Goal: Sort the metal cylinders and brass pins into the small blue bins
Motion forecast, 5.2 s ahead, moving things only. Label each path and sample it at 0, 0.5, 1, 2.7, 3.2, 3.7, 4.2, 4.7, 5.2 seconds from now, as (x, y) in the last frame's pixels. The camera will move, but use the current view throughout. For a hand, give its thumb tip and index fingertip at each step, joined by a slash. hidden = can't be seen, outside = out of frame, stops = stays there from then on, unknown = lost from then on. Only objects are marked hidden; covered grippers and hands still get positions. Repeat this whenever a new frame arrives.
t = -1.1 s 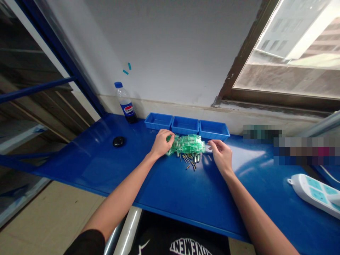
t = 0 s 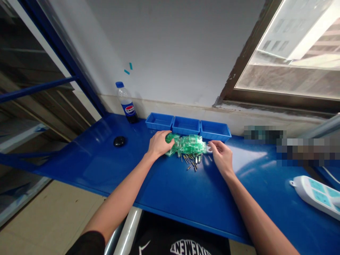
small green plastic packet: (169, 137) (171, 134) (194, 142) (159, 121) (159, 121) (159, 121) (159, 121) hidden hidden
small green plastic packet: hidden hidden hidden hidden hidden hidden (173, 137) (176, 128) (180, 130)
left hand: (173, 140)/(173, 133) (173, 132)/(176, 130) (193, 144)/(189, 141) unknown
right hand: (210, 142)/(208, 144) (211, 142)/(209, 143) (198, 149)/(199, 141) (216, 136)/(216, 133) (216, 136)/(215, 134) (193, 133)/(190, 133) (182, 131)/(177, 129) (181, 131)/(182, 128) (182, 129)/(184, 131)

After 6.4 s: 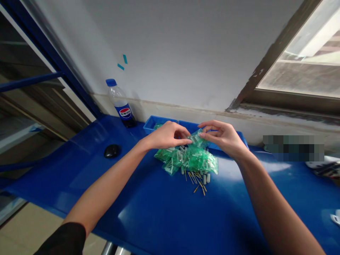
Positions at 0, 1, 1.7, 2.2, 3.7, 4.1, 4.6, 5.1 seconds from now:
small green plastic packet: (197, 139) (171, 129) hidden hidden hidden hidden hidden hidden
small green plastic packet: hidden hidden (195, 135) (168, 125) (161, 128) hidden hidden hidden
small green plastic packet: hidden hidden hidden hidden (199, 151) (199, 141) (168, 126) hidden
left hand: (192, 143)/(192, 140) (177, 132)/(178, 129) (195, 140)/(189, 140) (167, 125)/(168, 124) (194, 146)/(193, 142) (198, 142)/(196, 139) (166, 122)/(167, 121) (188, 136)/(189, 134)
right hand: (199, 135)/(198, 129) (200, 155)/(191, 144) (199, 138)/(197, 128) (203, 151)/(199, 140) (205, 146)/(202, 140) (200, 140)/(203, 134) (201, 162)/(196, 145) (202, 155)/(202, 149)

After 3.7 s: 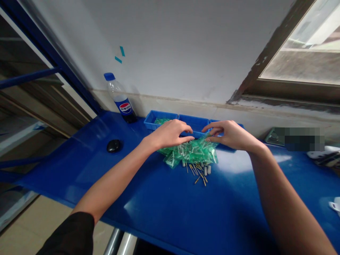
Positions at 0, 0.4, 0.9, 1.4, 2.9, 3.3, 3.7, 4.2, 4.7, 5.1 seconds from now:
small green plastic packet: (199, 145) (199, 134) (168, 121) hidden hidden hidden hidden hidden hidden hidden
small green plastic packet: hidden hidden hidden hidden (194, 180) (194, 177) (201, 157) (201, 139) (181, 125) (167, 121)
small green plastic packet: hidden hidden hidden hidden (213, 167) (221, 173) stops
left hand: (194, 139)/(194, 135) (199, 135)/(196, 132) (167, 116)/(167, 116) (189, 130)/(190, 128) (195, 178)/(196, 167) (195, 171)/(194, 171) (202, 153)/(201, 155) (201, 139)/(200, 131) (180, 124)/(180, 124) (171, 121)/(170, 121)
right hand: (205, 139)/(202, 134) (201, 133)/(204, 127) (201, 155)/(197, 138) (203, 148)/(202, 143) (209, 155)/(212, 147) (209, 156)/(211, 147) (210, 151)/(211, 146) (209, 150)/(207, 150) (199, 142)/(199, 141) (208, 141)/(207, 139)

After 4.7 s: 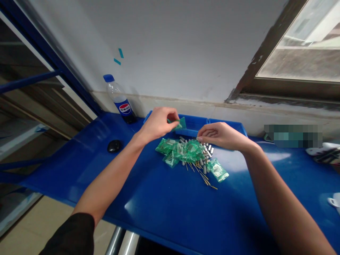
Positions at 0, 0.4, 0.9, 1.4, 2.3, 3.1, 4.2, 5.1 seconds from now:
small green plastic packet: (180, 124) (167, 121) (165, 122) hidden hidden hidden hidden hidden
small green plastic packet: (218, 171) (218, 171) (218, 168) (223, 163) (170, 121) (165, 122) hidden hidden
small green plastic packet: hidden hidden hidden hidden (193, 147) (195, 140) (171, 120) (164, 120)
left hand: (178, 124)/(178, 124) (170, 121)/(169, 120) (202, 155)/(204, 153) (212, 160)/(212, 152) (174, 123)/(175, 122) (191, 138)/(193, 137) (179, 123)/(178, 119) (185, 151)/(191, 143)
right hand: (198, 141)/(198, 140) (206, 139)/(206, 138) (218, 179)/(219, 161) (221, 164)/(222, 160) (199, 142)/(196, 139) (201, 145)/(198, 137) (189, 158)/(192, 146) (189, 156)/(189, 143)

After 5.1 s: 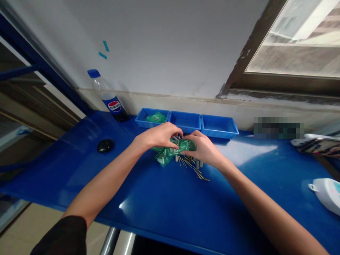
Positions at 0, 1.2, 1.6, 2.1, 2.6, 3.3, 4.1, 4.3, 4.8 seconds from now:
small green plastic packet: (173, 147) (166, 108) (165, 117) (157, 116) hidden hidden hidden hidden hidden
small green plastic packet: (187, 146) (187, 146) (187, 145) (192, 135) (184, 125) (159, 114) (159, 114) hidden hidden
small green plastic packet: hidden hidden hidden hidden hidden (165, 145) (174, 132) (189, 133) (185, 124)
left hand: (178, 148)/(184, 139) (164, 111)/(168, 110) (168, 121)/(169, 120) (190, 136)/(191, 130) (181, 124)/(181, 123) (170, 135)/(171, 131) (173, 130)/(180, 131) (186, 132)/(193, 127) (180, 125)/(183, 121)
right hand: (182, 152)/(182, 140) (190, 147)/(187, 139) (190, 148)/(185, 140) (193, 135)/(196, 132) (193, 133)/(195, 130) (193, 133)/(193, 132) (192, 134)/(192, 131) (189, 140)/(187, 135) (190, 135)/(189, 133)

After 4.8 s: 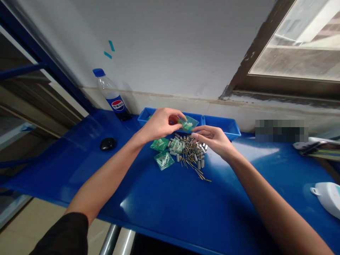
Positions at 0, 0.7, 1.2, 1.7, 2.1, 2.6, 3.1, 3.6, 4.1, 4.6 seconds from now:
small green plastic packet: (188, 124) (162, 114) (158, 115) hidden hidden hidden hidden hidden hidden hidden
small green plastic packet: (159, 145) (159, 145) (161, 144) (174, 136) (188, 136) (159, 114) (159, 114) (161, 116) (156, 114) (156, 114)
left hand: (183, 125)/(186, 122) (161, 121)/(163, 122) (161, 151)/(169, 137) (173, 139)/(178, 133) (186, 133)/(187, 131) (158, 117)/(155, 118) (155, 118)/(154, 116) (165, 117)/(162, 118) (159, 150)/(165, 139) (160, 150)/(166, 138)
right hand: (193, 135)/(191, 134) (194, 134)/(192, 135) (193, 135)/(191, 138) (191, 138)/(190, 136) (189, 141)/(191, 143) stops

